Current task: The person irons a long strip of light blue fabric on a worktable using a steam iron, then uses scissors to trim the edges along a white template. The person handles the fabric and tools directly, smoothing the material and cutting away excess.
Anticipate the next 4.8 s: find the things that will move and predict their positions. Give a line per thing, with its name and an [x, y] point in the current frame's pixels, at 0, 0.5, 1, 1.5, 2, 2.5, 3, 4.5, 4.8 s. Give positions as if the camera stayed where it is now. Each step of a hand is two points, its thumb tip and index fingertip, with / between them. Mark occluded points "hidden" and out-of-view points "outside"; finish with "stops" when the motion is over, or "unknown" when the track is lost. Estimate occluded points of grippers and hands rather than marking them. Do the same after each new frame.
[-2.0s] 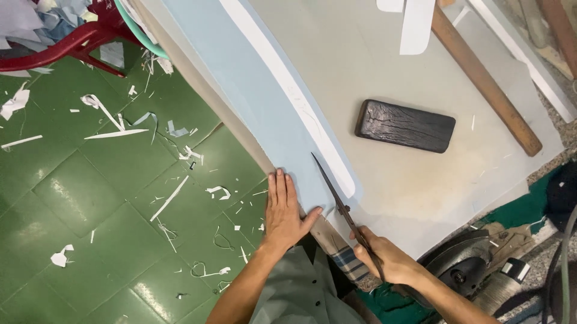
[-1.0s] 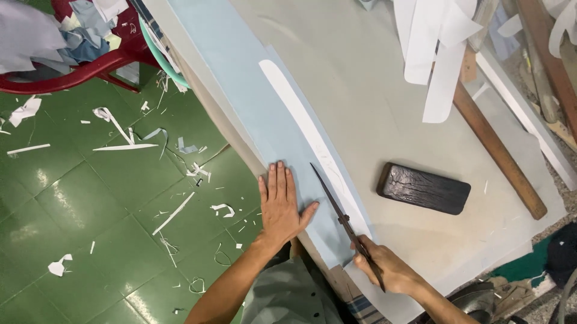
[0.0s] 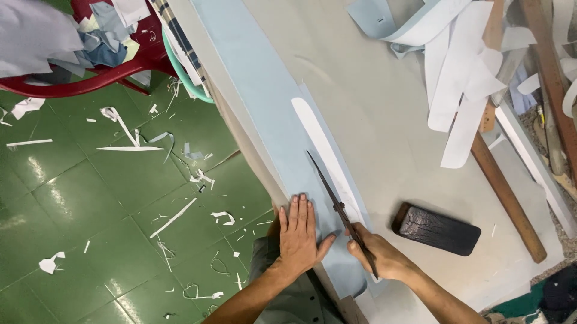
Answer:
large dark tailor's scissors: [339, 207] [331, 190] [322, 176] [311, 163] [301, 146] [313, 165] [326, 196] [284, 256] [315, 295]
left hand: [336, 235]/[311, 202] [326, 224]/[300, 190] [316, 190]/[287, 157] [315, 190]/[287, 157] [313, 190]/[287, 157] [305, 193]/[286, 162] [272, 81]/[277, 48] [275, 143]/[300, 118] [306, 159]/[329, 129]
right hand: [348, 243]/[344, 240] [338, 224]/[335, 222] [328, 207]/[330, 212] [316, 194]/[319, 202] [303, 171]/[310, 189] [319, 191]/[326, 208] [333, 230]/[339, 244] [253, 274]/[247, 254] [287, 315]/[279, 292]

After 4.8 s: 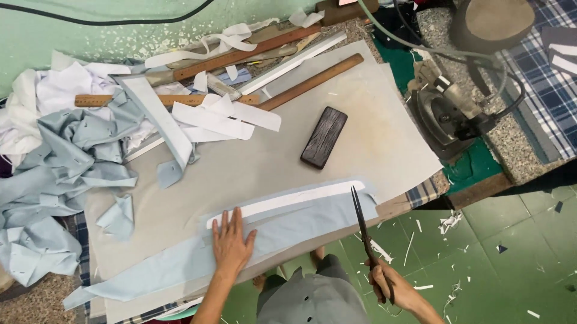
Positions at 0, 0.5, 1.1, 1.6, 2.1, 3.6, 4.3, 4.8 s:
large dark tailor's scissors: [365, 238] [365, 241] [343, 219] [339, 221] [244, 272] [280, 254] [176, 291] [248, 282]
blue collar band with white template: [285, 199] [237, 201] stops
left hand: [255, 230]/[237, 209] [258, 227]/[238, 208] [273, 227]/[253, 210] [216, 243]/[193, 228] [156, 265]/[131, 255] stops
right hand: [372, 267]/[362, 268] [380, 261]/[373, 269] [351, 241]/[351, 250] [346, 244]/[342, 252] [247, 297]/[249, 307] [280, 278]/[279, 284] [175, 315]/outside [254, 306]/[258, 317]

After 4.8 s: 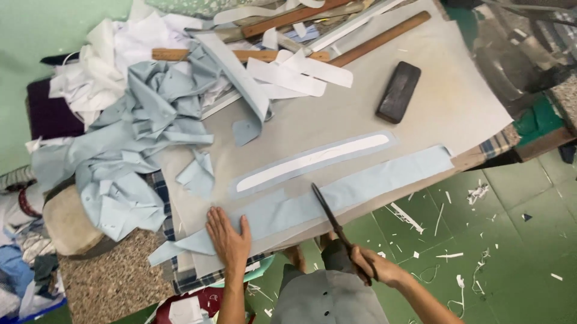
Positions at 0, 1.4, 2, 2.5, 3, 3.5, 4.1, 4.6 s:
large dark tailor's scissors: [338, 229] [443, 121] [451, 129] [464, 146] [452, 150] [468, 134] [455, 146] [452, 142]
blue collar band with white template: [312, 158] [312, 158] [314, 157] [334, 160] [333, 160] [333, 164] [336, 160] [339, 161]
left hand: [243, 217]/[216, 207] [390, 163]/[389, 161] [380, 139]/[377, 140] [408, 147]/[408, 149] [407, 149]/[415, 156] [412, 155]/[416, 157] [413, 158]/[421, 162] [414, 158]/[423, 162]
right hand: [351, 249]/[350, 262] [472, 121]/[466, 139] [485, 119]/[475, 145] [495, 142]/[474, 164] [481, 152]/[465, 167] [499, 127]/[486, 136] [489, 146]/[486, 156] [486, 141]/[481, 151]

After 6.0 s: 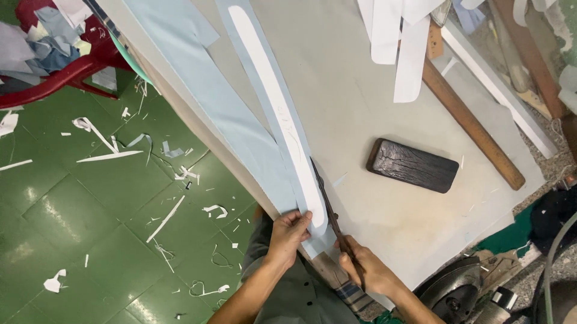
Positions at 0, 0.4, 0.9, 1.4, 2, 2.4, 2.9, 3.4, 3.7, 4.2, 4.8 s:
large dark tailor's scissors: [333, 218] [335, 211] [322, 189] [314, 168] [308, 149] [308, 145] [300, 126] [294, 107] [306, 115] [288, 82] [281, 65]
blue collar band with white template: [283, 113] [283, 113] [281, 112] [281, 111] [282, 112] [282, 112] [283, 111] [283, 112] [278, 105] [277, 99] [276, 98]
left hand: [311, 212]/[306, 223] [293, 158]/[293, 166] [290, 154]/[292, 162] [290, 155]/[291, 164] [289, 156]/[291, 164] [289, 157]/[292, 164] [288, 158]/[291, 165] [286, 156]/[291, 162] [263, 92]/[265, 99] [252, 52]/[251, 66] [254, 55]/[253, 67]
right hand: [339, 253]/[332, 253] [347, 245]/[334, 239] [327, 222]/[321, 225] [319, 199]/[313, 203] [311, 178]/[310, 188] [311, 173]/[306, 179] [300, 153]/[300, 160] [293, 135]/[295, 147] [314, 136]/[307, 149] [293, 98]/[291, 122] [286, 84]/[287, 110]

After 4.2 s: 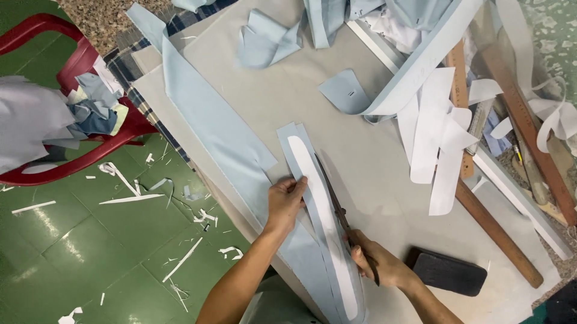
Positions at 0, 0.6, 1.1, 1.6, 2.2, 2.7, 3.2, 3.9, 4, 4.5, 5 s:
large dark tailor's scissors: [341, 212] [334, 198] [331, 187] [364, 199] outside outside outside outside outside outside [356, 283]
blue collar band with white template: [329, 223] [330, 223] [330, 225] [329, 224] [364, 281] [376, 299] [376, 299] [377, 305] [377, 301] [402, 118] [431, 56]
left hand: [305, 177]/[305, 190] [307, 178]/[306, 189] [307, 179]/[304, 192] [304, 172]/[300, 182] [417, 284]/[402, 296] [417, 318]/outside [417, 320]/outside outside [410, 319]/outside [406, 32]/[396, 14] [294, 156]/[302, 122]
right hand: [354, 247]/[340, 240] [347, 232]/[338, 233] [344, 216]/[336, 218] [360, 236]/[356, 230] outside outside outside outside outside outside [314, 292]/[329, 286]

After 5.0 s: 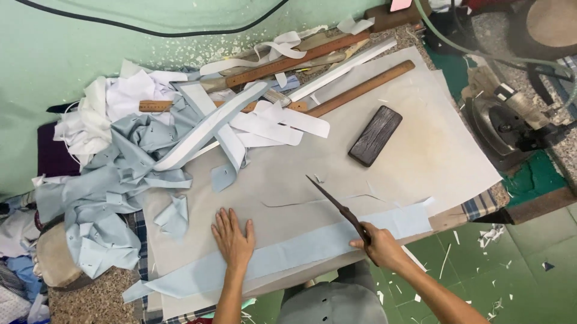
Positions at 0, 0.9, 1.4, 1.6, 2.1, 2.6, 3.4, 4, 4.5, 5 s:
large dark tailor's scissors: [344, 211] [288, 157] stops
blue collar band with white template: [211, 124] [211, 124] [211, 124] [211, 124] [211, 124] [211, 124] [208, 123] [229, 175] [284, 211] [324, 218]
long light blue fabric strip: [284, 253] [284, 253] [284, 253] [285, 252] [287, 231] [295, 230] [279, 239] stops
thin blue fabric sliver: [326, 200] [341, 198] [555, 236] hidden hidden hidden hidden hidden hidden hidden
left hand: [249, 223]/[230, 210] [243, 223]/[229, 210] [246, 224]/[231, 212] [239, 244]/[225, 235] [225, 257]/[205, 250] [222, 262]/[204, 256] [218, 260]/[201, 257] [231, 256]/[225, 248] [256, 218]/[257, 215] [263, 241]/[261, 243]
right hand: [351, 244]/[358, 229] [306, 228]/[300, 207] [437, 227]/[447, 211] [394, 234]/[400, 213] [379, 218]/[384, 194] [406, 201]/[413, 184] [208, 149]/[190, 142] [241, 169]/[241, 172] [341, 217]/[334, 205] [390, 200]/[389, 186]

